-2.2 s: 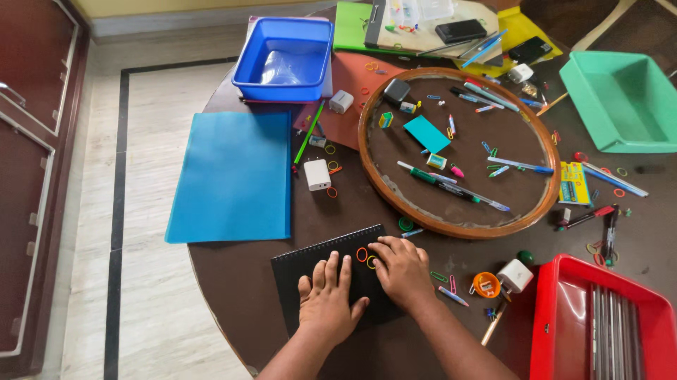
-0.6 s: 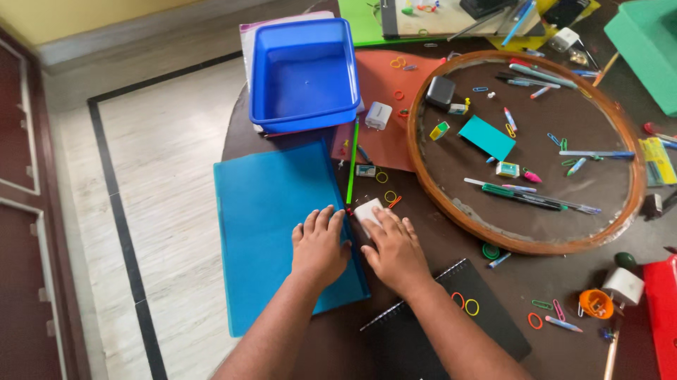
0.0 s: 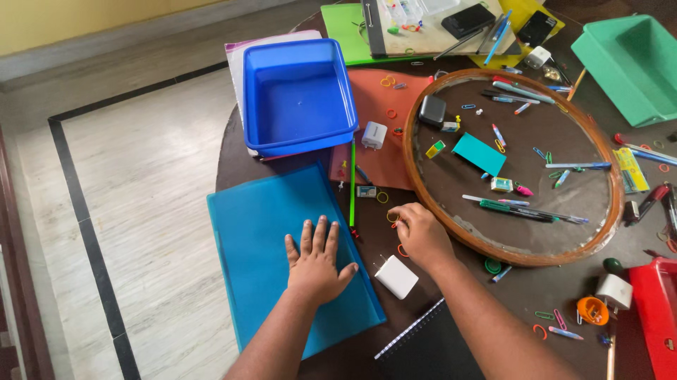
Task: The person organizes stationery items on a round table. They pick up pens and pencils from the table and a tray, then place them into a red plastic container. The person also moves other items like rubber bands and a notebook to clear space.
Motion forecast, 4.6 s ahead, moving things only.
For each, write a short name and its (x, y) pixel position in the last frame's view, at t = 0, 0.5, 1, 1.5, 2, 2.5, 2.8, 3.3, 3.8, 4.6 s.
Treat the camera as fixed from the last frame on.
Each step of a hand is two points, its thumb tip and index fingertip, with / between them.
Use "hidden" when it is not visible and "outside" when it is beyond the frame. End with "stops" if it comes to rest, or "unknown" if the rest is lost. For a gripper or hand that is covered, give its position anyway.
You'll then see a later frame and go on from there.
yellow rubber band: (382, 197) (394, 217) (405, 236) (421, 248) (424, 241) stops
left hand: (354, 265)/(333, 222) (353, 263)/(331, 222) (355, 265)/(334, 223) (376, 266)/(358, 222) (377, 278)/(366, 224) (364, 249)/(359, 204) (362, 229)/(375, 193) (366, 230)/(377, 198) (339, 224)/(335, 184) (328, 234)/(324, 191)
right hand: (399, 222)/(393, 213) (385, 206)/(379, 194) (409, 236)/(397, 217) (421, 252)/(421, 243) (438, 267)/(435, 235) (414, 230)/(413, 218) (389, 211)/(392, 204) (417, 227)/(416, 224) (402, 218)/(403, 212) (352, 195)/(353, 181)

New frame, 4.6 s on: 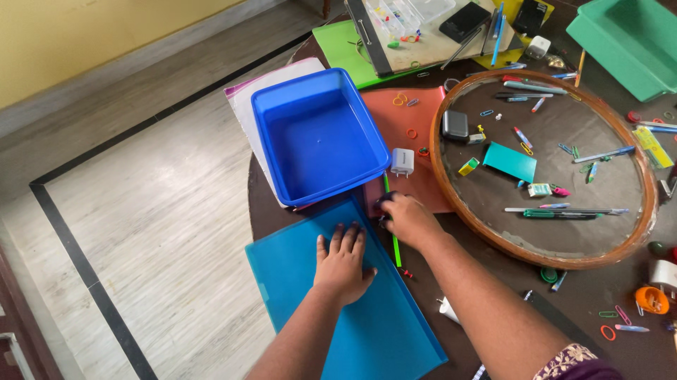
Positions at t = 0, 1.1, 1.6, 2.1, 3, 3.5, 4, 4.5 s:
small bunch of push pins: (381, 210) (418, 233) (424, 241) (417, 265) (542, 312) (542, 308) (541, 312) (536, 305)
left hand: (374, 272)/(360, 227) (378, 269)/(367, 227) (389, 271)/(388, 237) (386, 274)/(388, 243) (482, 307)/(484, 282) (486, 310)/(488, 286) (487, 311)/(489, 286) (493, 314)/(497, 286)
right hand: (386, 224)/(384, 210) (420, 234)/(414, 227) (422, 240)/(422, 249) (416, 269)/(415, 261) (540, 316)/(542, 309) (553, 300)/(542, 288) (549, 307)/(534, 296) (564, 300)/(542, 292)

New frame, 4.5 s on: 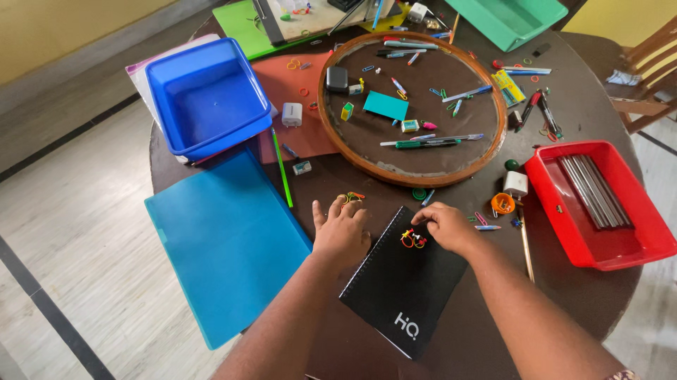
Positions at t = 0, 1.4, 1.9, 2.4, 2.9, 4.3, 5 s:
bunch of dark striped pencils: (594, 191) (594, 191) (594, 191) (616, 176) (634, 171) hidden outside
left hand: (365, 237)/(368, 214) (453, 227)/(434, 184) (575, 230)/(545, 188) (642, 205)/(622, 173) (641, 171)/(613, 143) (594, 85)/(569, 68) (562, 66)/(536, 63)
right hand: (432, 220)/(416, 218) (469, 212)/(469, 178) (565, 212)/(566, 177) (618, 190)/(620, 165) (635, 149)/(623, 137) (578, 67)/(567, 64) (524, 57)/(513, 49)

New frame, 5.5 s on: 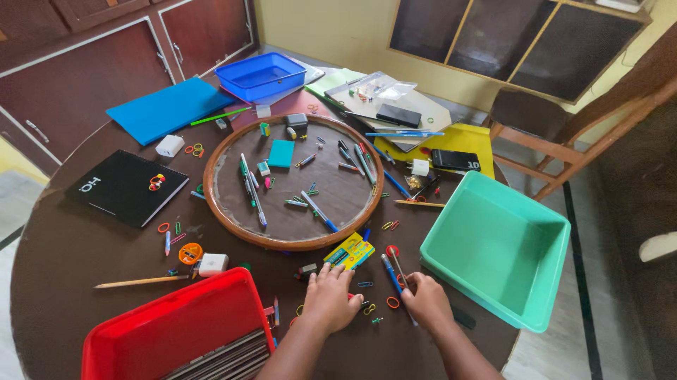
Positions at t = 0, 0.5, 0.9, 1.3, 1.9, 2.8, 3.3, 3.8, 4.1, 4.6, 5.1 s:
grey pencil: hidden (372, 261) (391, 303) (374, 306) stops
black and silver striped pencil: hidden hidden hidden hidden hidden hidden hidden (426, 121) (426, 121) (411, 131) (413, 129)
left hand: (360, 298)/(348, 270) (349, 284)/(347, 277) (333, 304)/(328, 292) (337, 320)/(329, 302) (398, 298)/(381, 253) (535, 258)/(509, 219) (494, 203)/(467, 176) (470, 177)/(440, 167) (463, 169)/(435, 166) (458, 172)/(432, 173) (458, 178)/(431, 178)
right hand: (404, 290)/(408, 280) (377, 260)/(374, 252) (377, 287)/(386, 273) (382, 287)/(388, 284) (425, 288)/(426, 275) (549, 248)/(548, 215) (506, 202)/(497, 176) (472, 176)/(461, 161) (453, 140)/(446, 135) (432, 134)/(428, 134) (431, 133)/(426, 130)

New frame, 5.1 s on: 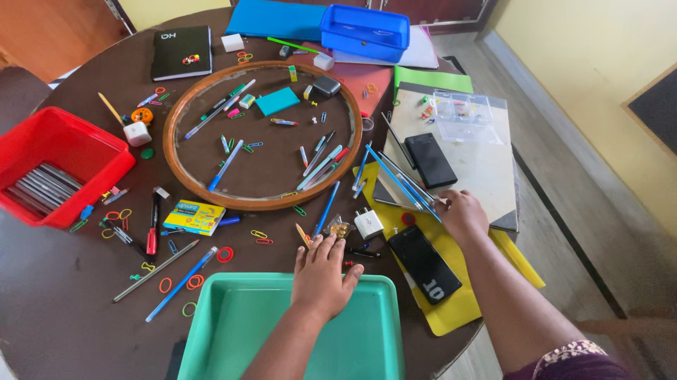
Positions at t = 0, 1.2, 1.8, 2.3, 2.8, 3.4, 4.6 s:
black and silver striped pencil: (410, 178) (332, 253) (259, 272) (228, 275) (94, 229) (32, 173) (37, 166)
bunch of dark striped pencils: (45, 190) (45, 190) (45, 190) (45, 190) (45, 190) (45, 190) (31, 192)
left hand: (359, 267)/(339, 239) (299, 263)/(283, 225) (217, 257)/(221, 233) (171, 277)/(174, 248) (44, 228)/(56, 207) outside/(13, 154) (32, 152)/(50, 154)
right hand: (437, 203)/(440, 196) (385, 278)/(389, 267) (324, 301)/(324, 288) (301, 287)/(306, 282) (169, 238)/(175, 238) (80, 190)/(91, 186) (95, 189)/(102, 191)

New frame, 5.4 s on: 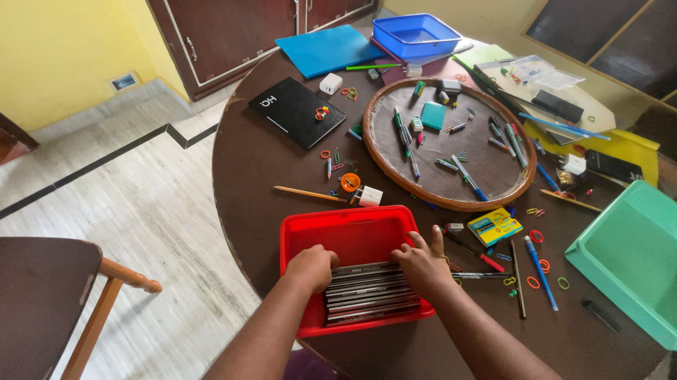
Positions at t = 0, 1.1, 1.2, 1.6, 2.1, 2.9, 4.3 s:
left hand: (323, 271)/(337, 265) (323, 267)/(332, 259) (323, 266)/(333, 260) (320, 266)/(327, 251) (317, 271)/(318, 259) (315, 303)/(319, 318) (326, 274)/(329, 262)

